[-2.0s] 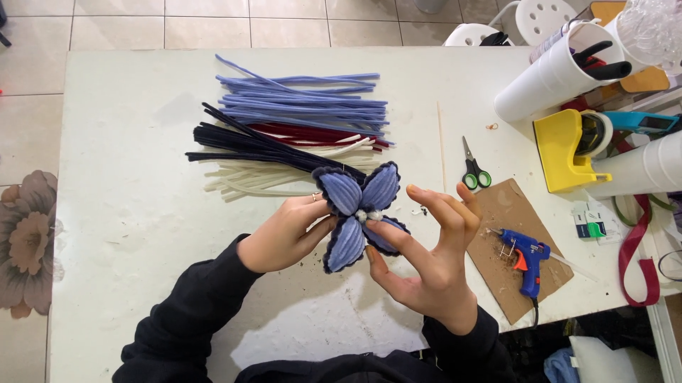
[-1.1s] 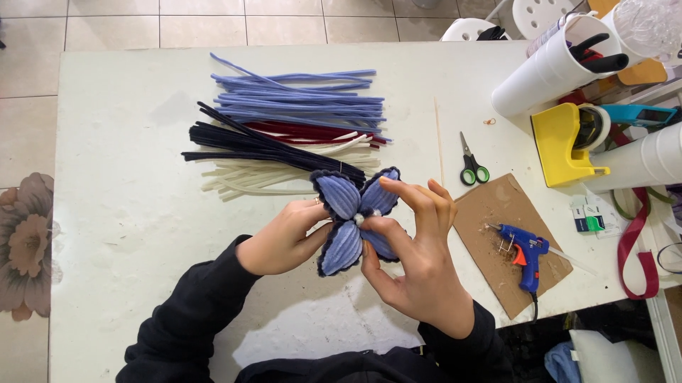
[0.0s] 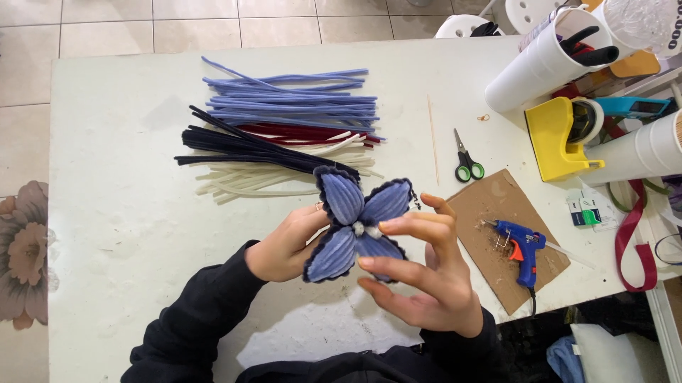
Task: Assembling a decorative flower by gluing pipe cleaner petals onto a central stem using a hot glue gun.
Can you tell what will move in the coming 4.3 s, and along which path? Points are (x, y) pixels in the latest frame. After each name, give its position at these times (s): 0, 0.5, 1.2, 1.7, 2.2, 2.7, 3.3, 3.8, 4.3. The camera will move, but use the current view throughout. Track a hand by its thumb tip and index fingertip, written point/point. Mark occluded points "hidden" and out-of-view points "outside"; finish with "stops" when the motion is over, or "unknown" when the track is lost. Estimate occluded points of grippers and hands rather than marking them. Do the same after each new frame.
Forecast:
blue four-petal pipe cleaner flower: (359, 228) (359, 223) (382, 222) (382, 219) (371, 213) (363, 209) (369, 209) (384, 216) (386, 216)
blue hot glue gun: (524, 244) (524, 244) (526, 241) (545, 241) (535, 227) (505, 221) (502, 251) (485, 244) (479, 243)
left hand: (334, 228)/(357, 220) (347, 261)/(365, 215) (372, 241)/(356, 235) (368, 235)/(377, 220) (360, 216)/(371, 214) (348, 210)/(362, 210) (348, 207)/(350, 224) (366, 218)/(358, 231) (369, 220)/(355, 229)
right hand: (357, 276)/(364, 263) (513, 252)/(518, 246) (504, 258)/(533, 262) (523, 254)/(550, 259) (527, 259)/(520, 239) (509, 251)/(497, 235) (505, 275)/(486, 261) (482, 266)/(468, 243) (475, 267)/(459, 252)

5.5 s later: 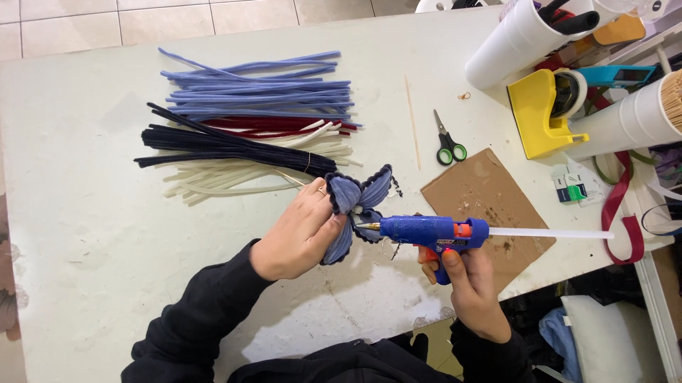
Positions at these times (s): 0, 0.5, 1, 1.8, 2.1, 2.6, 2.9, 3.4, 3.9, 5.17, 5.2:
blue four-petal pipe cleaner flower: (357, 211) (348, 207) (346, 215) (367, 221) (349, 209) (343, 205) (341, 204) (255, 204) (244, 208) (344, 218) (343, 218)
blue hot glue gun: (437, 235) (491, 219) (514, 226) (460, 256) (477, 257) (439, 281) (431, 281) (509, 212) (503, 214) (441, 272) (438, 272)
left hand: (338, 212)/(328, 225) (333, 210)/(317, 223) (330, 212)/(325, 231) (348, 221)/(365, 223) (334, 228)/(345, 184) (341, 224)/(325, 182) (336, 240)/(328, 222) (280, 230)/(248, 203) (272, 233)/(242, 211) (347, 242)/(343, 191) (347, 242)/(345, 192)
right hand: (447, 254)/(428, 243) (507, 232)/(471, 230) (526, 236)/(496, 225) (470, 275)/(448, 259) (487, 282)/(464, 252) (440, 306)/(440, 278) (432, 304)/(430, 278) (517, 220)/(504, 225) (505, 218)/(500, 227) (449, 294)/(448, 267) (445, 294)/(445, 267)

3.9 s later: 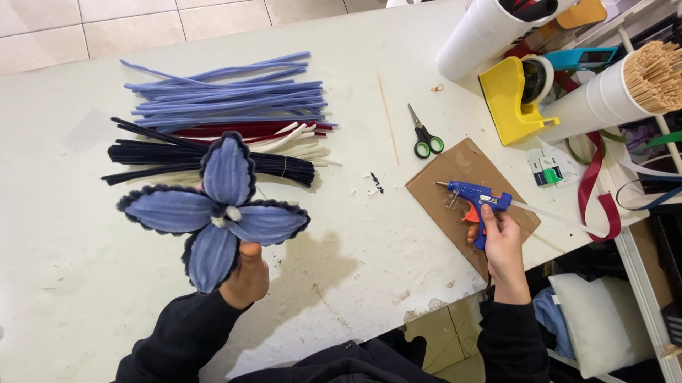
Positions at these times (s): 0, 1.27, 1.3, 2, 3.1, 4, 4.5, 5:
blue four-petal pipe cleaner flower: (222, 218) (319, 221) (318, 221) (318, 219) (319, 220) (277, 199) (283, 217) (301, 223)
blue hot glue gun: (482, 202) (418, 268) (415, 267) (389, 264) (384, 261) (537, 232) (489, 200) (479, 215)
left hand: (253, 241)/(219, 221) (324, 245)/(317, 194) (324, 245)/(318, 195) (321, 240)/(318, 190) (320, 245)/(285, 192) (285, 227)/(247, 182) (311, 235)/(301, 216) (303, 255)/(311, 230)
right hand: (485, 207)/(481, 216) (429, 289)/(428, 261) (426, 289)/(425, 261) (398, 291)/(409, 260) (395, 286)/(405, 254) (551, 243)/(533, 215) (492, 207)/(504, 218) (310, 259)/(308, 254)

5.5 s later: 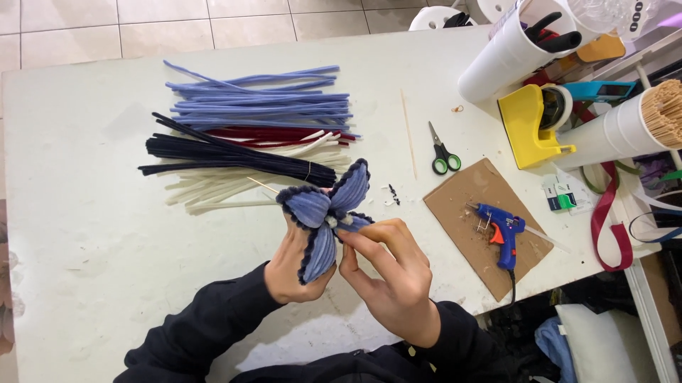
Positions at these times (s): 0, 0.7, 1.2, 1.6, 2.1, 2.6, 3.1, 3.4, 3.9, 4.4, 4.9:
blue four-petal pipe cleaner flower: (330, 221) (333, 222) (336, 225) (332, 212) (337, 214) (335, 206) (329, 202) (329, 207) (336, 217) (334, 211) (330, 209)
left hand: (335, 254)/(335, 206) (333, 247)/(339, 211) (332, 252)/(336, 203) (329, 249)/(323, 242) (330, 258)/(349, 218) (333, 260)/(337, 206) (336, 244)/(328, 195) (320, 245)/(345, 220) (319, 237)/(342, 207) (314, 227)/(337, 196) (316, 229)/(336, 195)
right hand: (345, 239)/(344, 236) (347, 241)/(376, 232) (343, 235)/(377, 217) (352, 251)/(367, 236) (342, 228)/(342, 228) (339, 218)/(338, 213) (334, 222)/(336, 213) (372, 276)/(370, 243) (338, 253)/(339, 232) (333, 224)/(339, 221) (327, 223)/(333, 226)

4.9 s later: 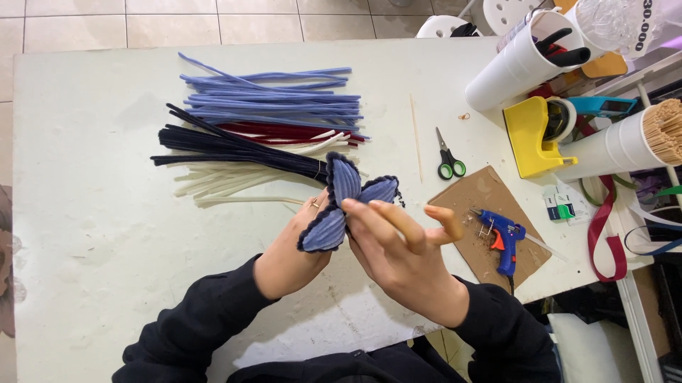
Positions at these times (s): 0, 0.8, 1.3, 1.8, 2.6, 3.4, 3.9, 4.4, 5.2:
blue four-petal pipe cleaner flower: (346, 207) (358, 222) (348, 216) (345, 227) (336, 186) (336, 186) (332, 186) (326, 198) (324, 198)
left hand: (329, 227)/(351, 195) (335, 233)/(361, 200) (335, 231)/(352, 203) (331, 224)/(345, 197) (317, 193)/(332, 174) (310, 203)/(325, 183) (313, 200)/(324, 184) (323, 206)/(327, 176) (326, 198)/(331, 184)
right hand: (345, 221)/(351, 224) (363, 246)/(362, 232) (346, 268)/(358, 226) (404, 267)/(400, 256) (644, 237)/(669, 225) (332, 205)/(335, 196) (329, 206)/(331, 199) (491, 221)/(471, 188) (342, 226)/(335, 189)

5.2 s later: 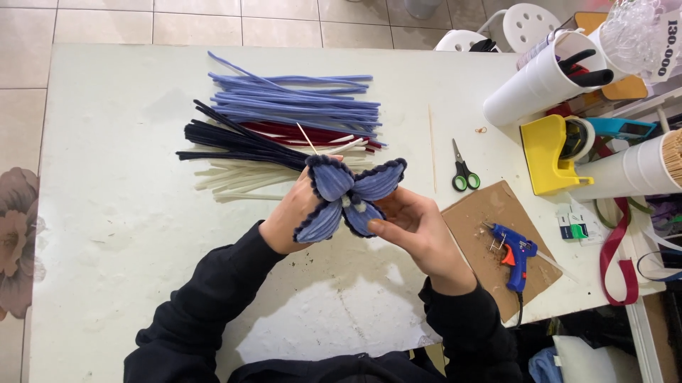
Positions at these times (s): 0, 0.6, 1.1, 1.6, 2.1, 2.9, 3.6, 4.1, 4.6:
blue four-petal pipe cleaner flower: (346, 200) (347, 194) (350, 187) (350, 185) (350, 191) (351, 202) (348, 194) (348, 192) (336, 199)
right hand: (364, 228)/(358, 191) (344, 225)/(369, 183) (350, 207)/(354, 200) (345, 198)/(352, 194) (350, 223)/(368, 201) (391, 233)/(399, 205) (357, 227)/(370, 205) (449, 181)/(440, 186) (381, 213)/(386, 192)

